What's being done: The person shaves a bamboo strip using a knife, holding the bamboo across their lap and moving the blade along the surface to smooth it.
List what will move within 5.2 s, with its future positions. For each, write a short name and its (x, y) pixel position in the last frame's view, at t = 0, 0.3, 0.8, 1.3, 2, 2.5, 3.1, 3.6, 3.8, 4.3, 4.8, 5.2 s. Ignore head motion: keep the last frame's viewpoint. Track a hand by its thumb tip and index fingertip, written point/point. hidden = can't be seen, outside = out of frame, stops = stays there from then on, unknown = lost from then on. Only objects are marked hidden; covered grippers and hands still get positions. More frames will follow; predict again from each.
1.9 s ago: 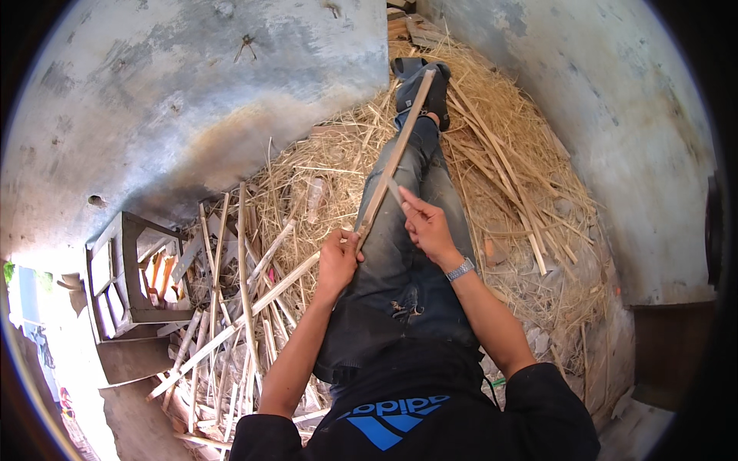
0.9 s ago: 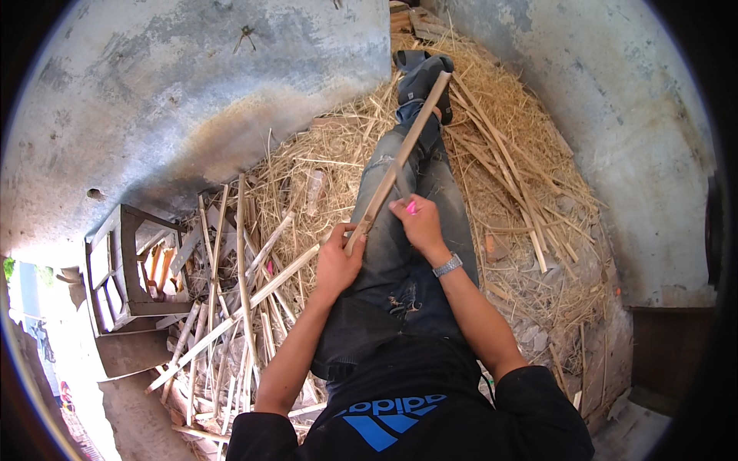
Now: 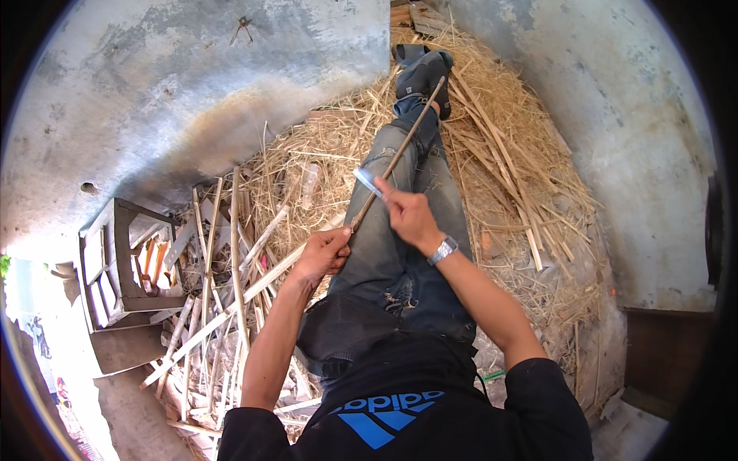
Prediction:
knife with pink handle: (376, 188) (374, 200) (418, 138) (358, 230) (387, 178) (363, 221) (359, 217) (390, 210) (401, 195) (372, 221) (391, 200) (370, 225)
narrow bamboo strip: (397, 158) (396, 162) (381, 184) (399, 167) (397, 163) (401, 164) (398, 164) (391, 173) (389, 174) (390, 171) (388, 175) (387, 178)
left hand: (348, 229)/(347, 247) (346, 236)/(357, 240) (314, 267)/(321, 262) (343, 243)/(355, 247) (352, 242)/(355, 238) (357, 242)/(363, 239) (354, 238)/(362, 235) (340, 259)/(342, 250) (338, 259)/(344, 253) (339, 253)/(349, 257) (340, 258)/(348, 257) (337, 265)/(339, 260)
right hand: (386, 199)/(378, 179) (383, 216)/(376, 202) (423, 147)/(421, 130) (371, 244)/(360, 225) (399, 188)/(393, 168) (378, 236)/(367, 217) (380, 233)/(369, 214) (396, 217)/(393, 200) (408, 209)/(405, 199) (374, 225)/(392, 236) (385, 200)/(409, 212) (368, 230)/(396, 238)

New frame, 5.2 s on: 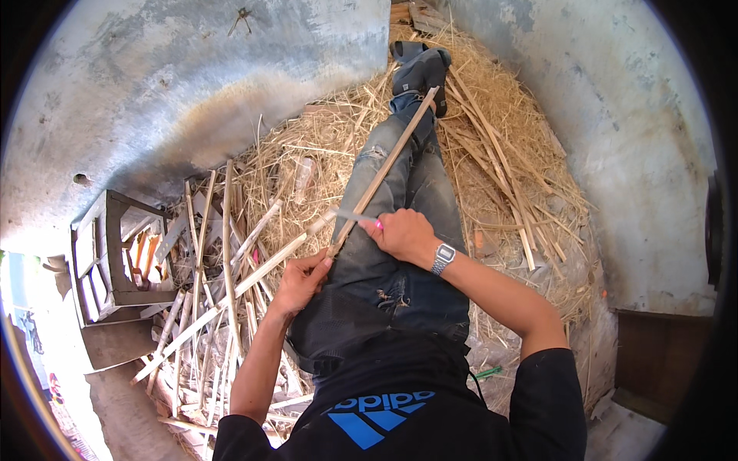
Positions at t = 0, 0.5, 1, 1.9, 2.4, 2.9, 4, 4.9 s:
knife with pink handle: (364, 220) (404, 158) (386, 161) (408, 194) (477, 230) (465, 213) (447, 214) (429, 210)
narrow bamboo strip: (383, 174) (369, 186) (367, 190) (372, 182) (482, 213) hidden hidden hidden
pale bamboo slat: (254, 234) (254, 234) (254, 234) (254, 234) (254, 234) (254, 234) (240, 203) (182, 191)
left hand: (331, 260)/(333, 255) (310, 278)/(315, 290) (304, 282)/(311, 282) (306, 273)/(312, 267) (442, 208)/(447, 153) (268, 260)/(254, 253) (252, 230)/(255, 227) (173, 194)/(191, 198)
right hand: (362, 225)/(390, 234) (404, 160)/(421, 181) (384, 168)/(407, 182) (391, 194)/(411, 207) (449, 215)/(466, 237) (446, 202)/(462, 224) (441, 214)/(451, 225) (423, 209)/(438, 221)

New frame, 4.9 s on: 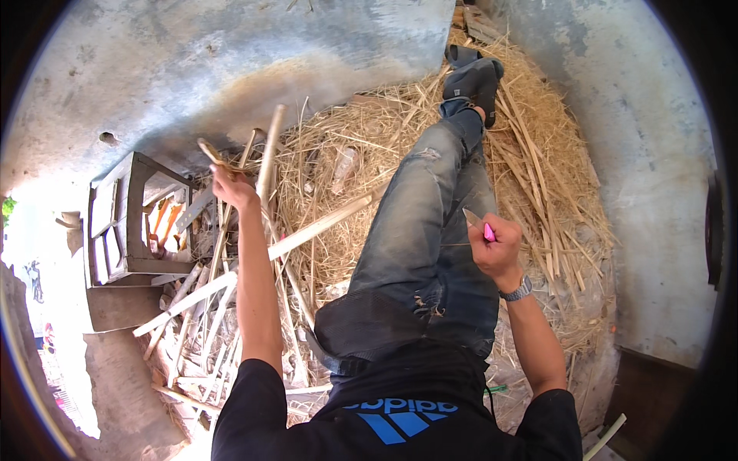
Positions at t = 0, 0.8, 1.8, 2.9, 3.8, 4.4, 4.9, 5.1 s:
knife with pink handle: (480, 225) (469, 229) (466, 238) (462, 226) (506, 143) (509, 121) (451, 154) (461, 203)
wide split bamboo piece: hidden hidden (282, 284) (144, 227) (300, 89) (489, 118) (474, 96) (441, 144)
left hand: (209, 166)/(227, 172) (291, 272)/(272, 260) (292, 306)/(284, 307) (119, 225)/(117, 234) (414, 178)/(420, 156) (356, 182)/(354, 185) (403, 203)/(390, 187) (386, 220)/(375, 211)
right hand: (475, 223)/(488, 237) (466, 226)/(482, 239) (471, 236)/(481, 246) (458, 227)/(474, 238) (477, 164)/(478, 146) (472, 132)/(472, 149) (437, 158)/(436, 170) (462, 192)/(453, 214)

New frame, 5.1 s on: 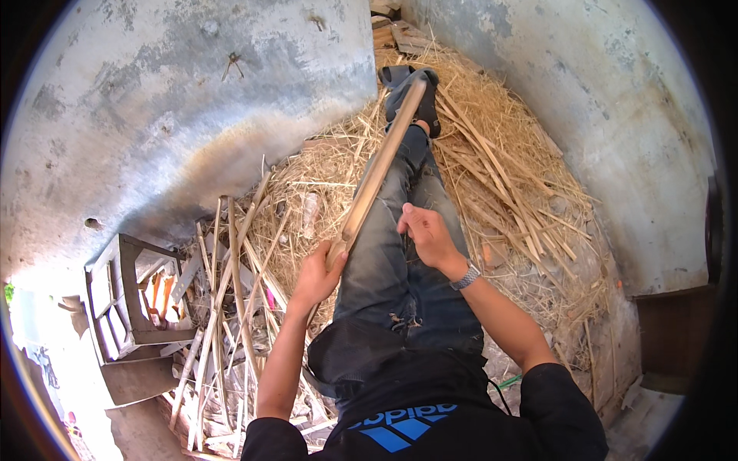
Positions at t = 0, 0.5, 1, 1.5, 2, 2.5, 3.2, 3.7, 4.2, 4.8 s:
knife with pink handle: (407, 219) (384, 240) (413, 196) (423, 176) (434, 165) (437, 153) (403, 178) (386, 204) (379, 210) (415, 182)
wide split bamboo piece: (378, 171) (386, 173) (373, 195) (362, 222) (364, 223) (353, 230) (368, 220) (369, 218) (378, 204) (350, 184)
left hand: (346, 253)/(336, 247) (354, 247)/(342, 243) (342, 272)/(332, 268) (311, 312)/(302, 305) (310, 308)/(299, 300) (303, 293)/(315, 312) (346, 276)/(342, 279) (348, 263)/(351, 270) (353, 267)/(352, 264) (324, 244)/(328, 242)
right hand: (403, 210)/(404, 231) (386, 248)/(408, 254) (414, 200)/(433, 209) (433, 174)/(434, 190) (437, 168)/(444, 186) (443, 157)/(440, 181) (412, 180)/(416, 198) (397, 203)/(405, 218) (369, 226)/(384, 240) (400, 202)/(406, 221)

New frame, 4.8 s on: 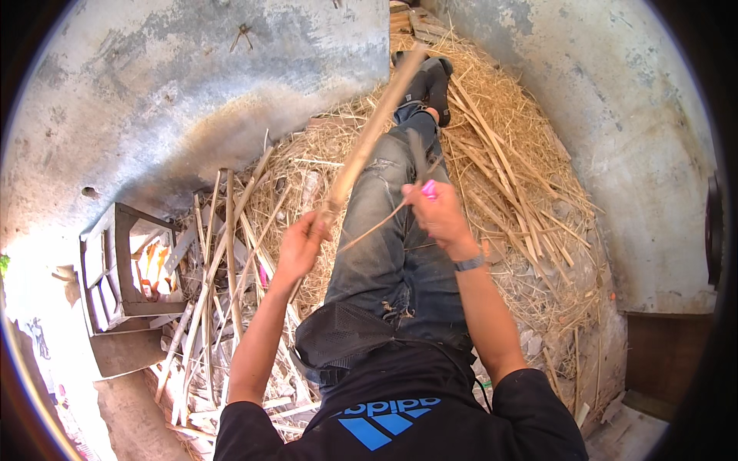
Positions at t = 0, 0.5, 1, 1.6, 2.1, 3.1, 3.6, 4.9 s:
knife with pink handle: (423, 168) (585, 171) (432, 158) (462, 153) (480, 153) (453, 159) (432, 186) (561, 180)
wide split bamboo piece: (355, 164) (291, 169) (413, 154) (438, 159) (432, 160) (430, 166) (401, 141) (559, 140)
left hand: (322, 223)/(327, 221) (278, 224)/(286, 230) (362, 235)/(366, 224) (333, 243)/(332, 243) (289, 210)/(284, 203) (360, 265)/(361, 265) (344, 240)/(345, 240) (298, 236)/(296, 229)
right hand: (405, 188)/(409, 207) (580, 158)/(576, 176) (417, 166)/(411, 173) (440, 151)/(436, 167) (464, 141)/(445, 145) (434, 158)/(444, 189) (411, 192)/(409, 197) (539, 180)/(539, 191)

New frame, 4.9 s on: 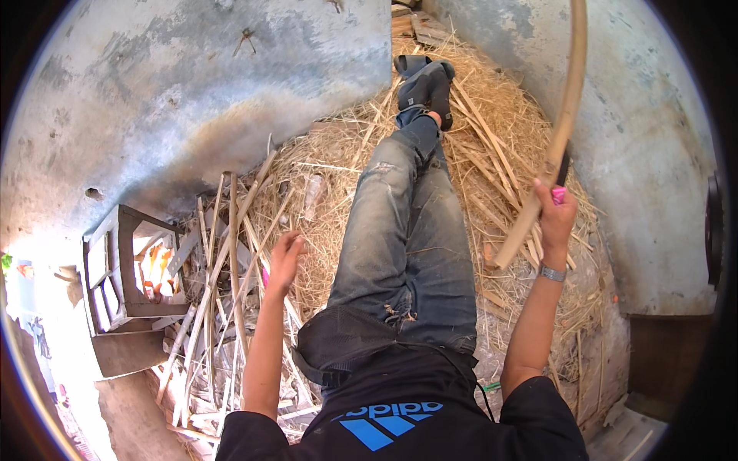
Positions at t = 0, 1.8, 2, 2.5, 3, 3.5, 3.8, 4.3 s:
knife with pink handle: (560, 181) (566, 162) (633, 153) (546, 58) (510, 89) (508, 131) (507, 133) (504, 124)
wide split bamboo piece: (559, 141) hidden (533, 177) stops
long bamboo pole: (217, 269) (217, 269) (217, 269) (217, 269) (217, 269) (238, 217) (237, 228) (271, 105)
left hand: (300, 240)/(298, 233) (322, 316)/(315, 315) (289, 296)/(280, 294) (256, 189)/(255, 187) (337, 176)/(334, 174) (267, 187)/(257, 181) (269, 195)/(262, 185) (310, 76)/(297, 70)
right hand: (538, 181)/(538, 192) (600, 189)/(588, 207) (668, 130)/(662, 142) (532, 48)/(533, 60) (486, 97)/(495, 100) (504, 137)/(513, 135) (503, 140)/(513, 139) (502, 134)/(513, 132)

